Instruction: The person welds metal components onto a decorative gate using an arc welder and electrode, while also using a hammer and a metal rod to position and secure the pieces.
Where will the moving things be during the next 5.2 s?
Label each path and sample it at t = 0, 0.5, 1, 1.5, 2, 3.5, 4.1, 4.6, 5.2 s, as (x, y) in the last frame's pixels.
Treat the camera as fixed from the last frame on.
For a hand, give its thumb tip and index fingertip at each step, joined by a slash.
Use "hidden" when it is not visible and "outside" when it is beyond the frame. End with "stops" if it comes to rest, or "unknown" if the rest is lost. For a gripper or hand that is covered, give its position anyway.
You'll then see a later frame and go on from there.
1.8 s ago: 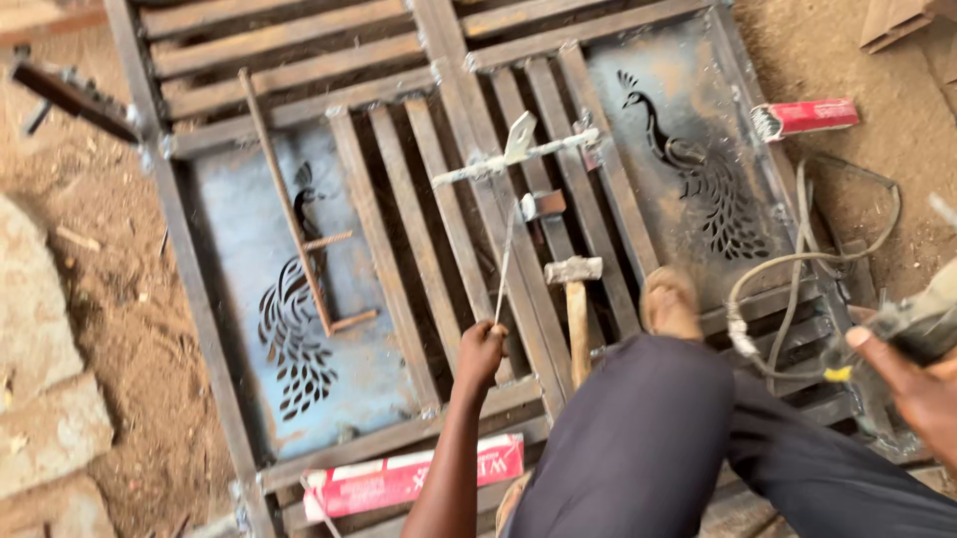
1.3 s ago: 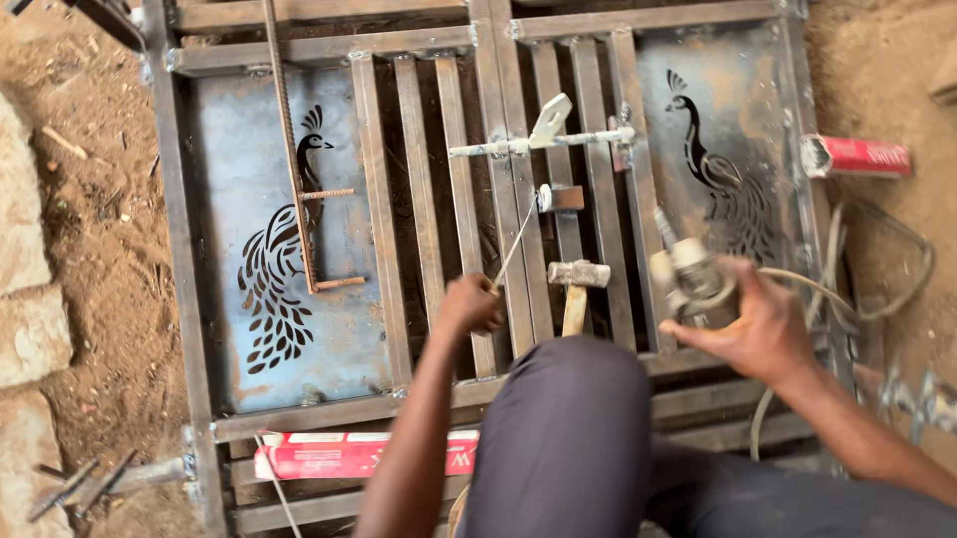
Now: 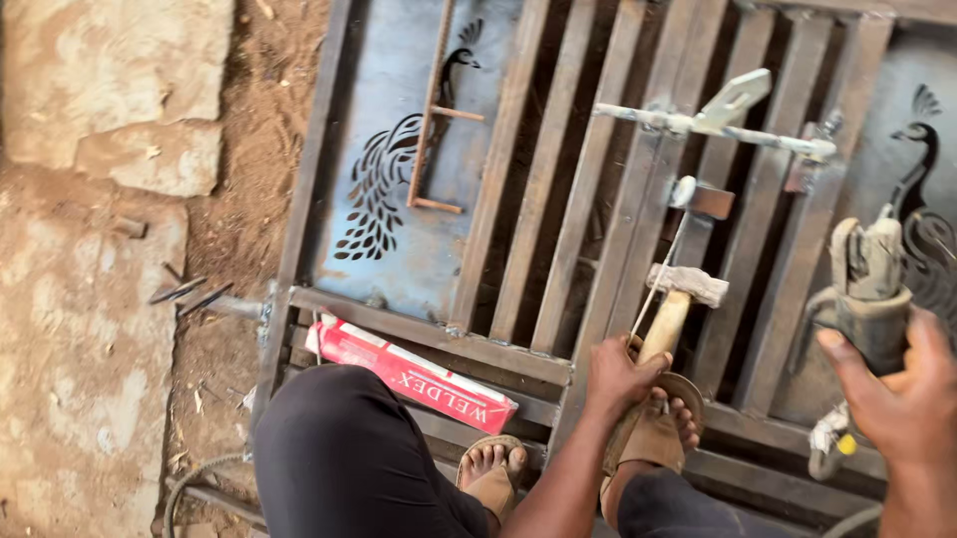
hammer with wooden handle: (667, 324) (520, 273) (427, 265) (445, 270) stops
welding electrode holder with cable: (870, 314) (757, 307) (731, 299) (722, 270) (689, 254) (702, 223) (704, 221) (706, 221) (699, 228)
thin welding rod: (658, 281) (464, 253) (373, 245) (636, 238) (661, 274) (666, 262) (666, 258) stops
left hand: (667, 356)/(642, 353) (537, 298)/(526, 300) (417, 276)/(414, 289) (633, 275)/(629, 261) (652, 291)/(649, 282) (646, 296)/(648, 283) (645, 295)/(646, 281) (649, 295)/(647, 284) (644, 283)/(642, 274)
right hand: (829, 341)/(868, 331) (742, 344)/(765, 299) (721, 336)/(753, 284) (722, 304)/(739, 270) (691, 289)/(705, 256) (701, 245)/(712, 226) (704, 243)/(716, 222) (707, 243)/(715, 225) (701, 254)/(715, 229)

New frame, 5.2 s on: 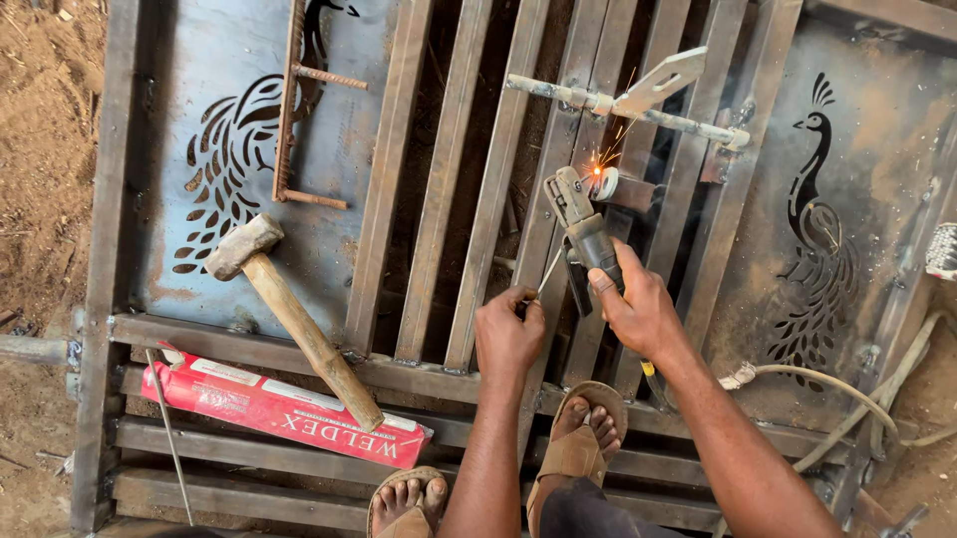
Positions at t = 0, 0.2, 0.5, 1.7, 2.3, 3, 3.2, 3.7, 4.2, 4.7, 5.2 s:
welding electrode holder with cable: (589, 239) (593, 237) (599, 236) (577, 253) (580, 253) (583, 256) (579, 253) (579, 256) (589, 253) stops
thin welding rod: (550, 267) (552, 266) (557, 260) (556, 286) (559, 284) (558, 291) (556, 289) (556, 276) (554, 274) (557, 286) (559, 286)
left hand: (533, 300)/(531, 287) (535, 302)/(531, 290) (535, 303)/(532, 290) (552, 307)/(550, 294) (554, 308)/(550, 310) (555, 308)/(551, 312) (556, 306)/(553, 309) (548, 299)/(554, 301) (545, 309)/(545, 317) (551, 312)/(541, 318) (551, 315)/(543, 319)
right hand: (592, 272)/(604, 239) (596, 267)/(604, 237) (600, 263)/(605, 238) (584, 286)/(594, 253) (585, 283)/(595, 252) (586, 285)/(598, 253) (585, 282)/(596, 250) (588, 290)/(593, 256) (597, 286)/(604, 252) stops

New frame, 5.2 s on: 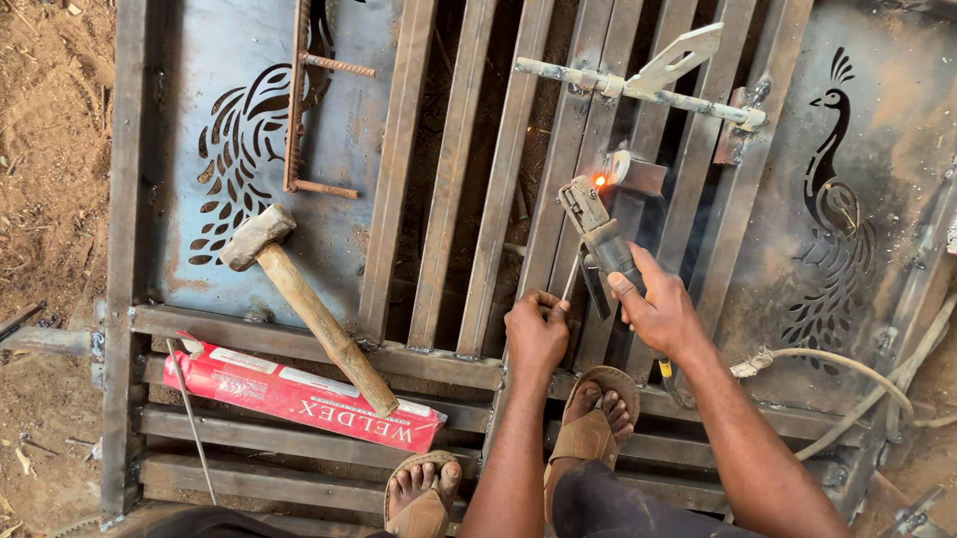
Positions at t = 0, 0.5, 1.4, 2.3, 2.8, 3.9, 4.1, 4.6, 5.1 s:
welding electrode holder with cable: (604, 245) (599, 257) (608, 244) (605, 247) (604, 247) (606, 250) (609, 250) (600, 270) (663, 294)
thin welding rod: (573, 272) (569, 282) (518, 224) (524, 238) (522, 238) (523, 241) (526, 239) (518, 243) (529, 221)
left hand: (564, 301)/(556, 305) (560, 301)/(555, 307) (457, 248)/(449, 245) (466, 272)/(462, 269) (468, 272)/(461, 272) (471, 273)/(465, 269) (471, 273)/(463, 271) (467, 266)/(467, 265) (733, 169)/(731, 156)
right hand: (613, 278)/(620, 244) (612, 294)/(619, 253) (609, 276)/(618, 246) (605, 278)/(618, 246) (609, 281)/(625, 245) (608, 282)/(618, 250) (610, 283)/(623, 249) (607, 303)/(617, 262) (664, 330)/(675, 293)

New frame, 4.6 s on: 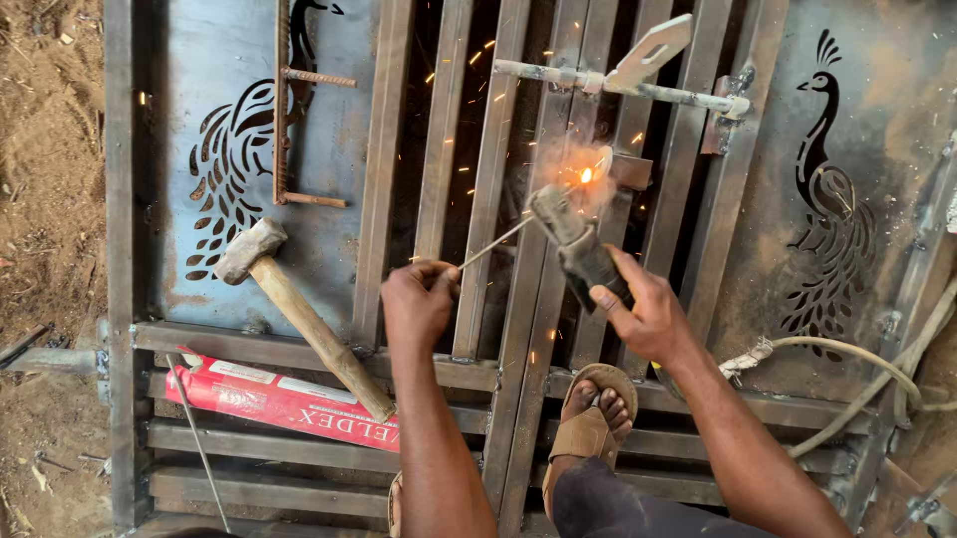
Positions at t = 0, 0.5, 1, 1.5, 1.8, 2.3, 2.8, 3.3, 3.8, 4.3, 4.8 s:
welding electrode holder with cable: (585, 259) (651, 276) (753, 273) (692, 271) (588, 264) (580, 236) (588, 228) (597, 223) (594, 229) (587, 219) (590, 221)
thin welding rod: (501, 239) (509, 216) (517, 192) (539, 164) (537, 200) (520, 221) stops
left hand: (452, 267)/(452, 265) (697, 145)/(694, 132) (448, 209)/(432, 230) (472, 184)/(469, 173) (490, 251)/(482, 248) (478, 256)/(470, 251) stops
right hand: (594, 291)/(602, 249) (654, 312)/(664, 274) (739, 308)/(740, 286) (685, 315)/(698, 280) (598, 313)/(608, 271) (585, 273)/(589, 242) (594, 255)/(595, 234) (599, 246)/(597, 229) (596, 250)/(609, 222) (592, 252)/(595, 224) (594, 248)/(595, 227)

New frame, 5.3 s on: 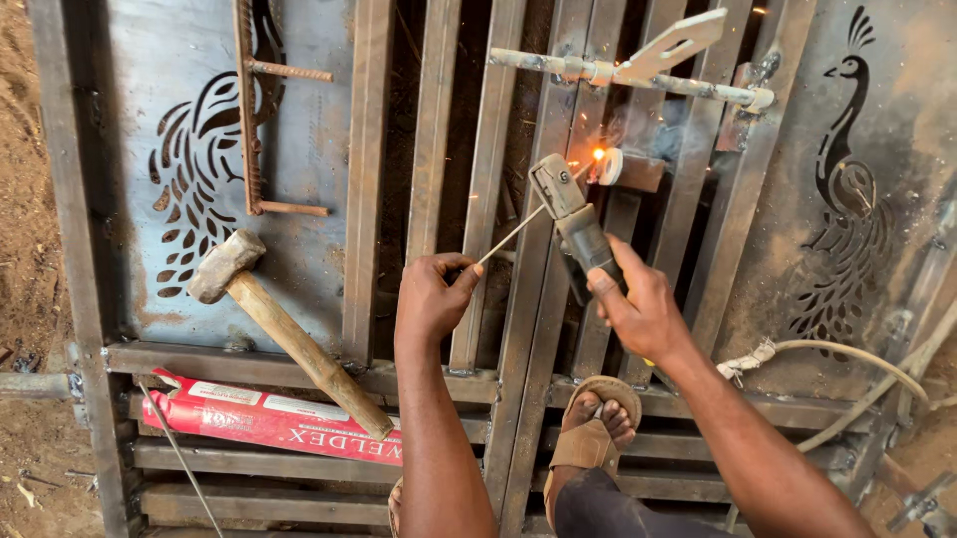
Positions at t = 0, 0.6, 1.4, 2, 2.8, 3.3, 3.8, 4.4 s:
welding electrode holder with cable: (582, 235) (596, 223) (575, 243) (589, 234) (594, 210) (601, 212) (577, 257) (678, 264)
thin welding rod: (520, 227) (523, 223) (516, 223) (537, 239) (550, 237) (552, 238) (547, 256) (549, 171)
left hand: (478, 268)/(472, 268) (481, 269)/(474, 267) (481, 263)/(469, 258) (510, 280)/(506, 285) (529, 286)/(520, 291) (527, 290)/(521, 294) (538, 287)/(529, 294) (495, 205)/(490, 214)
right hand: (594, 273)/(596, 237) (602, 256)/(603, 228) (581, 287)/(589, 247) (587, 285)/(600, 242) (598, 247)/(595, 238) (607, 246)/(596, 241) (574, 320)/(597, 282) (682, 304)/(676, 274)

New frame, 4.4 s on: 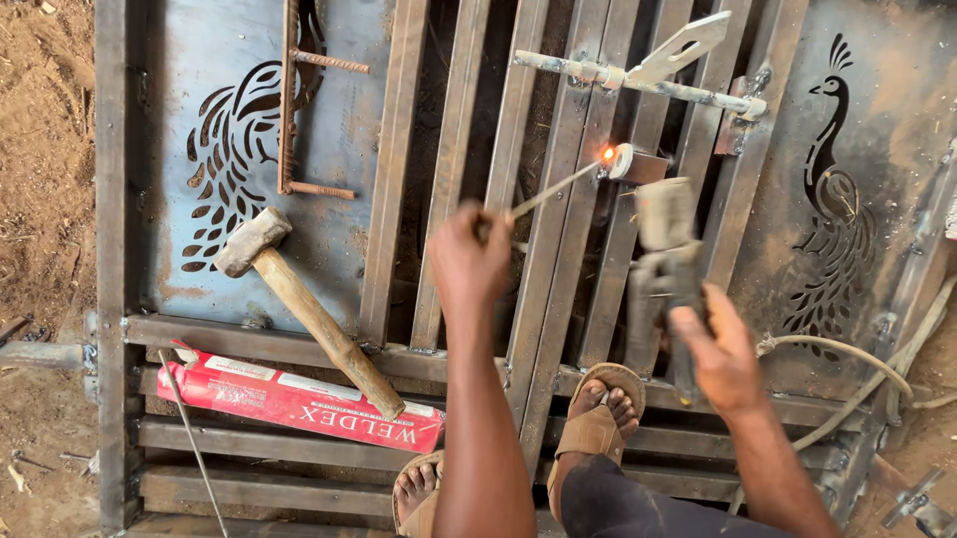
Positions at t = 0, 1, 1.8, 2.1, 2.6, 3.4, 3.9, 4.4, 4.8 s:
welding electrode holder with cable: (670, 276) (724, 133) (785, 247) (806, 237) (668, 217) (666, 257) (768, 254) (804, 190) (817, 183)
thin welding rod: (553, 190) (522, 188) (571, 198) (584, 196) (595, 182) stops
thin welding rod: (193, 442) (193, 442) (193, 442) (193, 442) (193, 442) outside (343, 415) (629, 161) (633, 122)
left hand: (505, 212)/(499, 221) (516, 166)/(501, 181) (523, 186)/(511, 206) (534, 184)/(519, 200) (283, 341)/(275, 336) outside (430, 238)/(407, 199) (544, 163)/(572, 130) (543, 114)/(565, 111)
right hand: (674, 311)/(668, 288) (720, 212)/(759, 135) (775, 276)/(810, 256) (779, 272)/(822, 255) (659, 236)/(654, 232) (666, 281)/(657, 263) (784, 280)/(746, 240) (828, 221)/(770, 185) (793, 225)/(773, 195)

